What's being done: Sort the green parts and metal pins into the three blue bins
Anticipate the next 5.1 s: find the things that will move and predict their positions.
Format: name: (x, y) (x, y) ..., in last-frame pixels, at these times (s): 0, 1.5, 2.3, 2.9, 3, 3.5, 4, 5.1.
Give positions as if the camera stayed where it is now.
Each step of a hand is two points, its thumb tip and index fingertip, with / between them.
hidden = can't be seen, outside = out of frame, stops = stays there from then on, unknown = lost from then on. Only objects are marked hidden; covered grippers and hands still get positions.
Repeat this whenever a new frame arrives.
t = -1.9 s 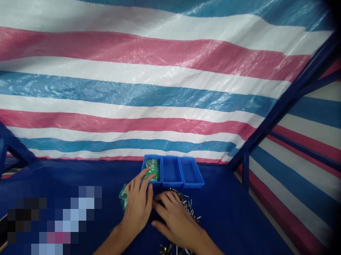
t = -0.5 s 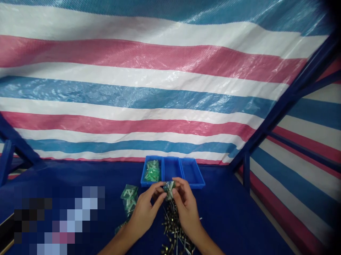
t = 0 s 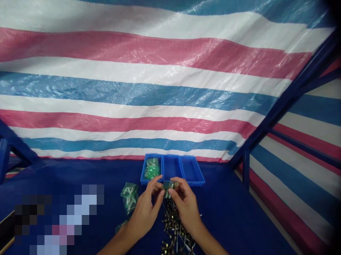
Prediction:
small bag of green parts: (169, 188) (167, 188) (168, 189) (169, 191) (167, 193) (167, 192) (163, 204) (165, 195)
left hand: (161, 191)/(162, 176) (162, 195)/(163, 179) (163, 194)/(166, 182) (167, 198)/(170, 183) (169, 201)/(170, 183) (169, 202)/(168, 181) (163, 192)/(167, 186) (161, 191)/(165, 183)
right hand: (171, 189)/(171, 182) (170, 191)/(168, 193) (170, 191)/(169, 194) (173, 189)/(172, 193) (173, 188)/(172, 190) (174, 186)/(173, 190) (167, 193)/(166, 195) (168, 197)/(164, 196)

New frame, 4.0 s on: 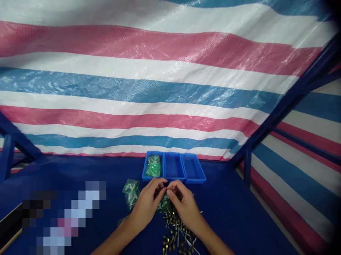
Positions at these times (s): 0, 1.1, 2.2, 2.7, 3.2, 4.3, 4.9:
small bag of green parts: (165, 200) (167, 191) (157, 162) (154, 165) stops
small bag of green parts: (131, 187) (131, 187) (131, 187) (134, 190) (136, 192) (168, 186) (169, 186)
left hand: (165, 188)/(168, 183) (163, 188)/(167, 180) (155, 166)/(159, 160) (146, 170)/(146, 164) (137, 192)/(138, 184) (168, 187)/(164, 176) (167, 188)/(167, 189)
right hand: (168, 190)/(167, 192) (169, 193)/(166, 193) (172, 189)/(173, 178) (174, 190)/(171, 183) (173, 190)/(169, 186) (174, 186)/(174, 179) (172, 188)/(173, 192)

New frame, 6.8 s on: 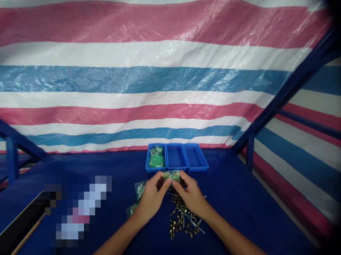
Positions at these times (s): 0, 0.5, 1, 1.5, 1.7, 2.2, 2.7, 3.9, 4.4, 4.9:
small bag of green parts: (172, 176) (173, 174) (174, 175) (175, 175) (173, 175) (156, 153) (159, 155) stops
small bag of green parts: (140, 189) (140, 189) (140, 189) (140, 189) (140, 189) (140, 189) (140, 189) (158, 186) (170, 181) (170, 178)
left hand: (170, 179)/(170, 184) (170, 178)/(169, 184) (169, 177)/(170, 175) (170, 178)/(171, 178) (170, 178)/(170, 179) (152, 154)/(153, 158) (158, 155)/(158, 156) (162, 190)/(163, 184) (173, 183)/(172, 177) (172, 181)/(172, 185)
right hand: (173, 180)/(174, 185) (175, 179)/(175, 181) (176, 176)/(176, 179) (177, 175)/(176, 177) (176, 176)/(175, 174) (177, 175)/(176, 169) (178, 175)/(176, 169) (173, 182)/(170, 176) (176, 177)/(174, 182) (175, 179)/(175, 183)

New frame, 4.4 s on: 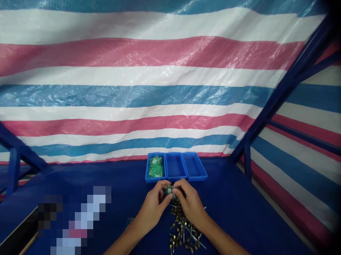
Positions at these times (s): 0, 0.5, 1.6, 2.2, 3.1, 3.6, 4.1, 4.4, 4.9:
small bag of green parts: (169, 191) (169, 188) (172, 187) (170, 187) (169, 186) (169, 187) (158, 180) (156, 170) (156, 168)
left hand: (172, 193)/(172, 188) (171, 191)/(171, 195) (169, 189)/(170, 193) (171, 191)/(172, 191) (165, 188)/(165, 182) (169, 190)/(169, 193) (159, 183)/(159, 179) (152, 176)/(154, 169) (151, 178)/(158, 172)
right hand: (175, 188)/(174, 192) (174, 189)/(174, 194) (172, 190)/(175, 196) (175, 187)/(174, 191) (170, 193)/(173, 195) (173, 190)/(173, 192) (174, 187)/(172, 186) stops

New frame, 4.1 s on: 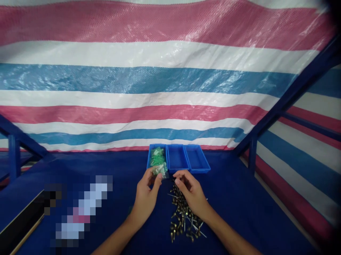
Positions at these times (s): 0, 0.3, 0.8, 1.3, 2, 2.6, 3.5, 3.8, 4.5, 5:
small bag of green parts: (160, 171) (158, 161) (158, 159) (158, 159) (158, 159) (158, 159) (158, 159) (158, 159) hidden hidden
small bag of green parts: (131, 210) (131, 210) (131, 210) (131, 210) (135, 211) (168, 182) (171, 180) (173, 178) (159, 158) (161, 157)
left hand: (161, 174)/(161, 170) (153, 167)/(156, 160) (153, 169)/(160, 163) (156, 170)/(160, 165) (134, 216)/(139, 205) (172, 183)/(174, 175) (170, 180)/(167, 190) (171, 181)/(171, 183) (161, 166)/(159, 170) (161, 157)/(163, 153)

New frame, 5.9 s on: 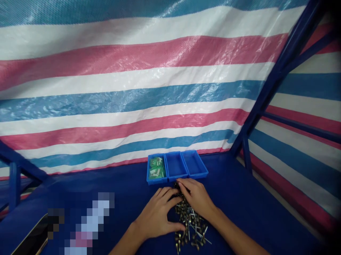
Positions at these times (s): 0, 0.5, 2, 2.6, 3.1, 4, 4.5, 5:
left hand: (188, 234)/(185, 200) (175, 202)/(177, 197) (175, 203)/(176, 190) (170, 193)/(173, 193) (170, 193)/(174, 191) (167, 195)/(172, 191) (169, 192)/(172, 191) (170, 192)/(172, 191)
right hand: (181, 183)/(174, 180) (181, 186)/(172, 183) (177, 199)/(176, 192) (178, 195)/(178, 189) (178, 194)/(177, 194) (181, 191)/(181, 191) (178, 192)/(175, 190) (178, 191)/(173, 192)

